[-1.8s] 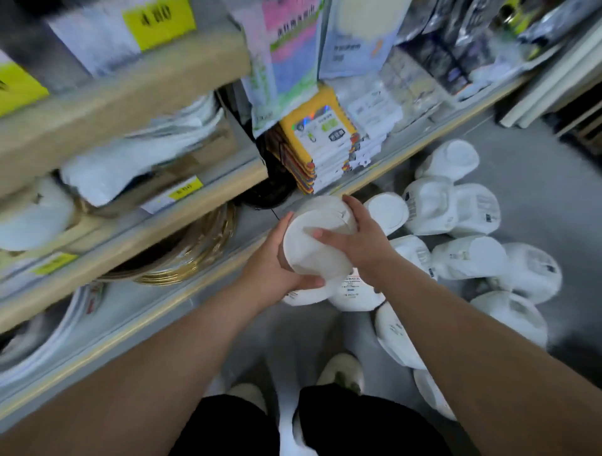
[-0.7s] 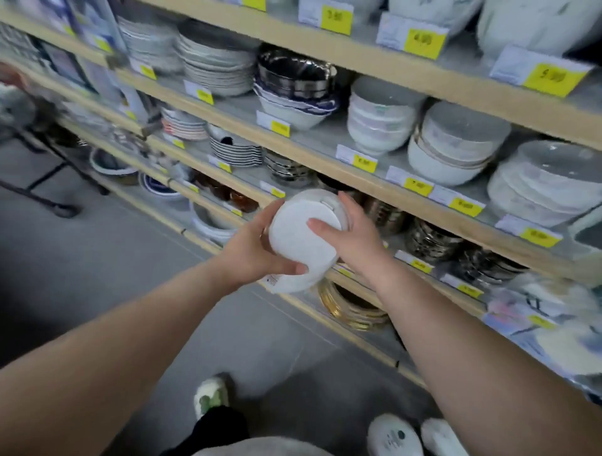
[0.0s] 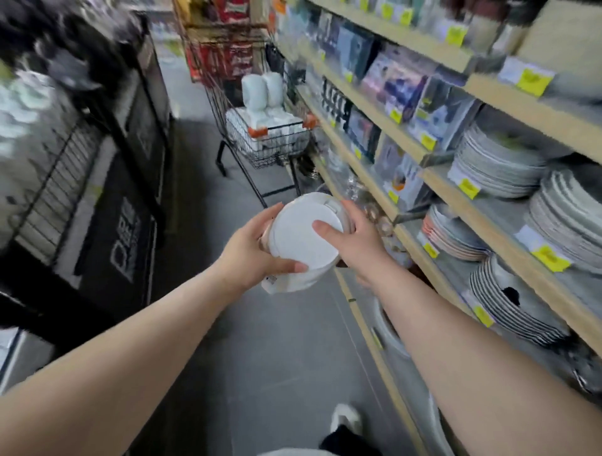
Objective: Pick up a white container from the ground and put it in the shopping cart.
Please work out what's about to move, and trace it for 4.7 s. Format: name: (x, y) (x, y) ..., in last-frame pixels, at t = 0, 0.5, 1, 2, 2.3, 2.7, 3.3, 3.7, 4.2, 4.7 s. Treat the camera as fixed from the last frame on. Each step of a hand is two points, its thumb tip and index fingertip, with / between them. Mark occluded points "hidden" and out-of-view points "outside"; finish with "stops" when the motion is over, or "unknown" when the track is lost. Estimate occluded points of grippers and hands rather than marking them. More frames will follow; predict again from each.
white plastic detergent jug: (303, 241) (231, 165) (200, 121) (244, 100) (247, 117) (243, 127) (244, 113) (244, 113) hidden hidden
left hand: (306, 271)/(287, 208) (238, 138)/(209, 107) (187, 84)/(172, 60) (218, 60)/(227, 49) (218, 73)/(234, 65) (217, 84)/(236, 79) (231, 63)/(241, 61) (254, 71)/(268, 68) (293, 112)/(313, 108) (340, 230)/(359, 238)
right hand: (311, 220)/(336, 195) (233, 114)/(244, 102) (189, 66)/(205, 63) (225, 46)/(245, 59) (231, 66)/(246, 78) (228, 79)/(241, 91) (235, 67)/(246, 72) (257, 71)/(269, 74) (294, 116)/(304, 125) (312, 250)/(315, 276)

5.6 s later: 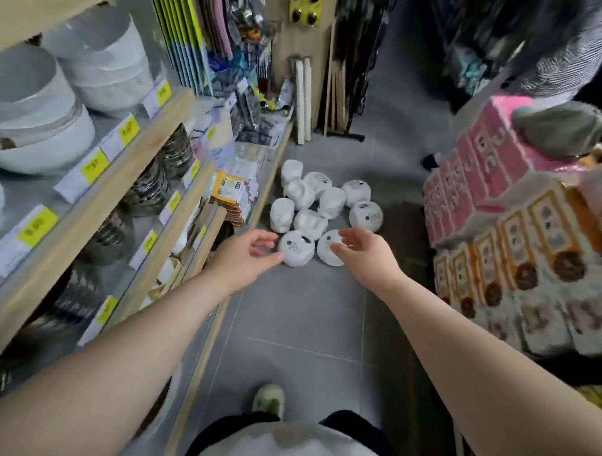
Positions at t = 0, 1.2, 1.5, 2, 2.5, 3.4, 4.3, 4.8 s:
white plastic detergent jug: (295, 248) (295, 244) (296, 245) (287, 222) (279, 131) (218, 340) hidden hidden
left hand: (285, 254)/(280, 236) (292, 241)/(280, 238) (294, 242)/(282, 240) (286, 223)/(276, 214) (279, 132)/(254, 123) (226, 347)/(151, 422) unknown
right hand: (332, 241)/(339, 231) (291, 252)/(303, 237) (292, 253)/(305, 236) (287, 233)/(297, 214) (284, 149)/(290, 123) (236, 336)/(123, 313) unknown

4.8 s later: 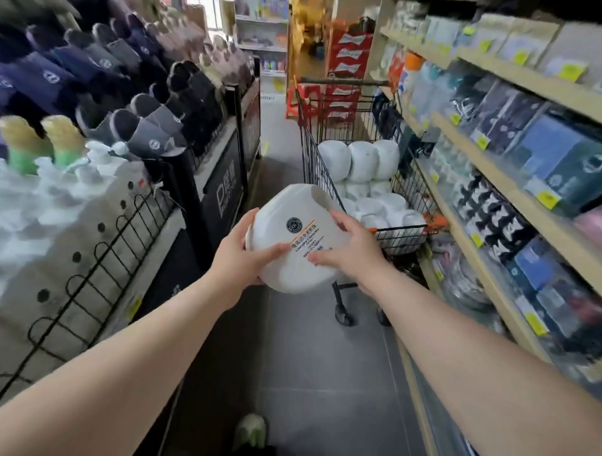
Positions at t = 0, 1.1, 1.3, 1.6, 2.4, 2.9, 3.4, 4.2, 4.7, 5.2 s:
white plastic detergent jug: (296, 239) (383, 130) (396, 133) (398, 153) (395, 147) (385, 130) hidden hidden hidden hidden
left hand: (292, 243)/(267, 208) (378, 140)/(382, 127) (389, 150)/(400, 137) (385, 169)/(403, 162) (389, 166)/(404, 162) (409, 160)/(431, 158) (450, 308)/(480, 323) unknown
right hand: (307, 260)/(328, 213) (377, 152)/(402, 148) (385, 150)/(415, 162) (382, 177)/(409, 184) (396, 164)/(397, 179) (409, 162)/(428, 173) (432, 331)/(455, 370) unknown

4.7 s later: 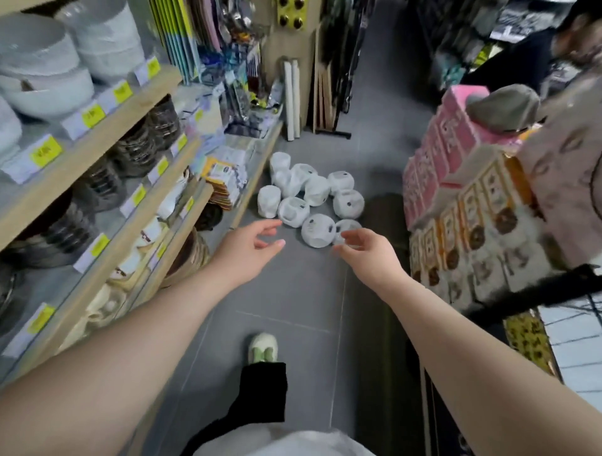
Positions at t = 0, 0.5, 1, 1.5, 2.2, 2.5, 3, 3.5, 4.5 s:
white plastic detergent jug: (318, 230) (318, 230) (318, 230) (316, 229) (324, 215) (327, 164) (294, 82) (252, 61) outside
left hand: (282, 239)/(282, 217) (312, 149)/(312, 142) (314, 184)/(312, 181) (313, 226)/(307, 222) (322, 217)/(312, 204) (324, 163)/(311, 149) (294, 87)/(268, 66) (267, 64)/(209, 57) unknown
right hand: (335, 241)/(340, 232) (349, 157)/(352, 159) (334, 187)/(340, 188) (313, 228)/(333, 218) (323, 215)/(341, 199) (328, 162)/(346, 148) (301, 84)/(312, 59) (261, 68)/(237, 36) outside

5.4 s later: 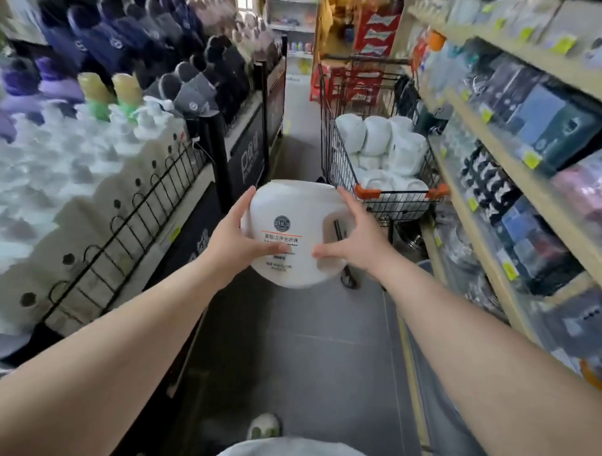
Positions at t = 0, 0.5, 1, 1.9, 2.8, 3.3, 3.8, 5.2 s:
white plastic detergent jug: (296, 233) (312, 146) (341, 114) (383, 142) (369, 116) hidden hidden hidden
left hand: (289, 248)/(255, 186) (305, 146)/(287, 111) (334, 113)/(324, 88) (380, 136)/(381, 134) (390, 111)/(400, 111) (395, 126)/(420, 127) (396, 236)/(442, 254) unknown
right hand: (307, 254)/(336, 185) (319, 152)/(340, 115) (344, 118)/(364, 94) (372, 154)/(402, 142) (391, 117)/(406, 121) (388, 126)/(401, 136) (367, 250)/(380, 282) unknown

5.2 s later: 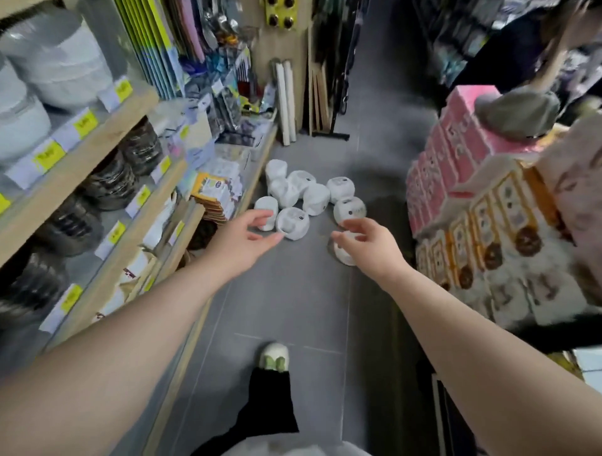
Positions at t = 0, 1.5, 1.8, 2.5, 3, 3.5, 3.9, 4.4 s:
white plastic detergent jug: (345, 250) (351, 245) (350, 247) (337, 156) (289, 83) (230, 79) (188, 178) outside
left hand: (281, 231)/(275, 209) (348, 236)/(342, 230) (351, 239)/(343, 231) (336, 147)/(320, 140) (284, 77)/(257, 68) (235, 63)/(192, 63) (217, 134)/(159, 155) outside
right hand: (332, 230)/(342, 221) (352, 240)/(369, 236) (352, 242)/(369, 240) (343, 151)/(351, 142) (292, 77)/(304, 66) (238, 63)/(217, 41) (213, 145)/(148, 126) outside

